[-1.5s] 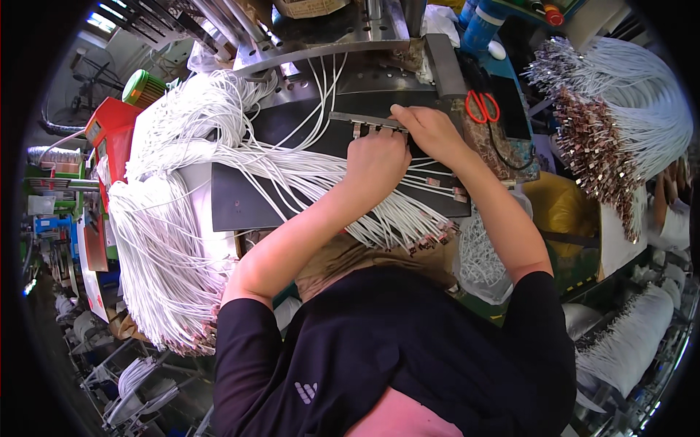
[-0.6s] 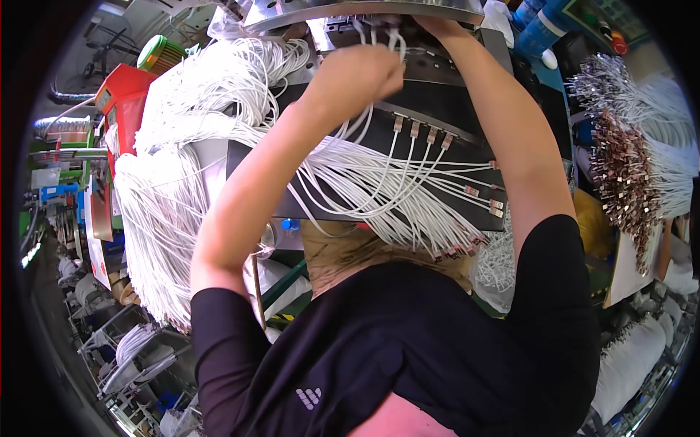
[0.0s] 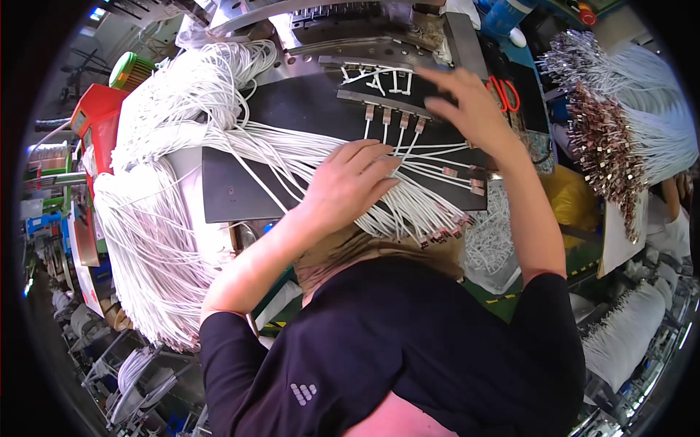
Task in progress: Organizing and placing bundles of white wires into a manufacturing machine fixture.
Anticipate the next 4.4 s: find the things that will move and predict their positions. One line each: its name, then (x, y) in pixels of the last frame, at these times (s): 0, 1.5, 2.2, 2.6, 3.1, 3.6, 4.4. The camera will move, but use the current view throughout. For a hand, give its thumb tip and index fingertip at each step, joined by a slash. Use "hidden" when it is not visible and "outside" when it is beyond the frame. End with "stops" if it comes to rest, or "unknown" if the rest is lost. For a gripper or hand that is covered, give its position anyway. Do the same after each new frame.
small bunch of white cables: (383, 147) (347, 69) stops
large bundle of white cables: (312, 162) (312, 162) (312, 162) (312, 162) (312, 162) (312, 162) (369, 131)
left hand: (388, 171)/(390, 156) (329, 30)/(326, 8) (318, 85)/(314, 72) (278, 226)/(290, 232) (276, 223)/(285, 226) (286, 231)/(289, 233) (392, 144)/(393, 119)
right hand: (432, 96)/(431, 79) (345, 31)/(349, 6) (427, 63)/(427, 48) (454, 239)/(454, 230) (448, 245)/(447, 232) (466, 223)/(467, 225) (549, 188)/(532, 195)

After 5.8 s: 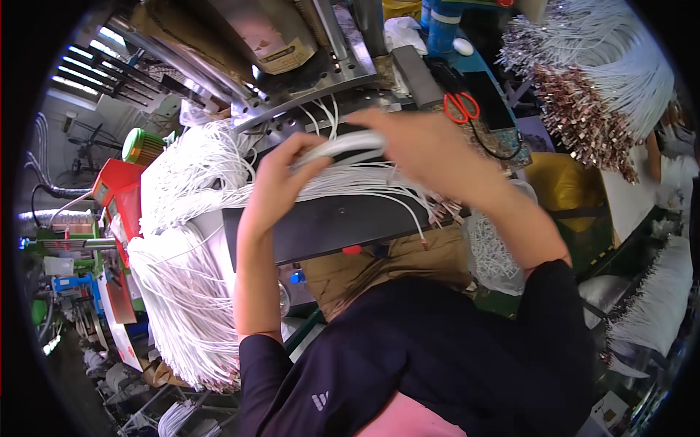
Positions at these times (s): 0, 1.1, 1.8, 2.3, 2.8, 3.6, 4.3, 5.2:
metal fixture bar: (354, 116) (354, 116) (345, 121) (359, 115) (358, 121) (364, 119) (368, 127) (369, 130)
small bunch of white cables: (341, 144) (360, 194) (346, 162) (351, 168) (355, 166) (353, 164) (355, 168) (362, 172)
left hand: (333, 163)/(329, 150) (378, 177)/(391, 185) (353, 136)/(359, 136) (367, 145)/(368, 153) (365, 140)/(369, 145) (360, 134)/(368, 144) (361, 142)/(365, 151) (359, 140)/(360, 157)
right hand: (385, 155)/(363, 114) (386, 126)/(379, 120) (379, 125)/(369, 110) (376, 112)/(369, 116) (371, 123)/(367, 121) (373, 131)/(374, 121) (376, 142)/(375, 130) (385, 149)/(381, 136)

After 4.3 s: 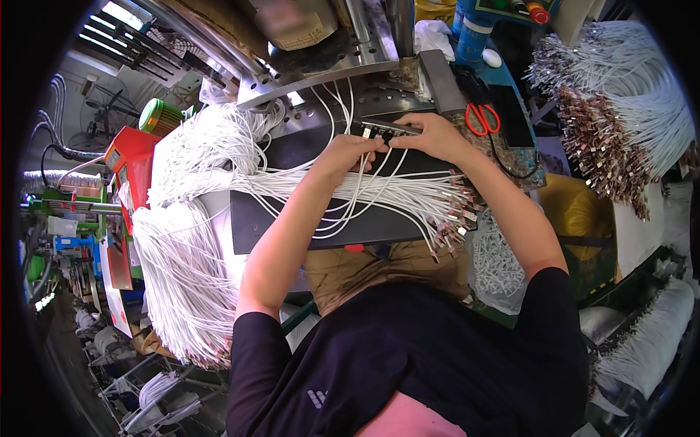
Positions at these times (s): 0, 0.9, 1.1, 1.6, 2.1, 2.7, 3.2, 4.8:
metal fixture bar: hidden hidden hidden hidden (350, 70) (373, 114) stops
small bunch of white cables: (341, 109) (341, 109) (341, 109) (333, 102) (169, 122) hidden hidden hidden
small bunch of white cables: (371, 166) (377, 171) (381, 169) (390, 177) (390, 177) (377, 161) (343, 83) (334, 117)
white plastic molding runner: hidden hidden hidden hidden (334, 80) (372, 129) stops
left hand: (381, 141)/(383, 150) (379, 138)/(377, 156) (379, 136)/(376, 156) (376, 86)/(364, 92) (179, 117)/(180, 115) (389, 183)/(382, 175) (356, 89)/(347, 98) (311, 265)/(320, 269)
right hand: (395, 143)/(396, 131) (403, 151)/(402, 138) (404, 146)/(404, 132) (383, 42)/(387, 31) (357, 60)/(362, 48) (416, 135)/(415, 126) (366, 28)/(369, 30) (477, 262)/(478, 255)

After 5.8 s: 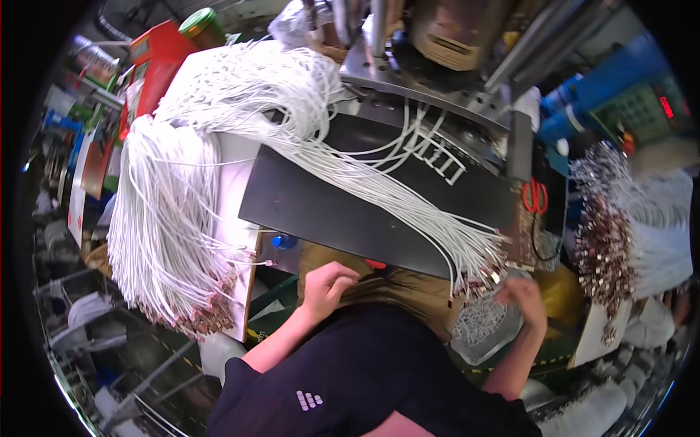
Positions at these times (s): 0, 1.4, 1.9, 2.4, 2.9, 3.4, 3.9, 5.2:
metal fixture bar: (451, 142) (451, 142) (451, 142) (451, 142) (451, 142) (451, 143) (455, 149) (459, 155)
small bunch of white cables: hidden (436, 177) (435, 169) (421, 229) (423, 217) (421, 178) (425, 186) (424, 188)
left hand: (351, 268)/(354, 266) (389, 169)/(381, 168) (387, 145)/(369, 153) (440, 237)/(433, 252) (449, 210)/(452, 221) (443, 146)/(449, 157) (454, 178)/(446, 184) (447, 169)/(441, 182)
right hand: (509, 280)/(500, 292) (470, 210)/(475, 202) (481, 193)/(487, 185) (452, 220)/(452, 204) (489, 167)/(483, 155) (476, 162)/(486, 143) (471, 164)/(456, 154) (464, 178)/(463, 164)

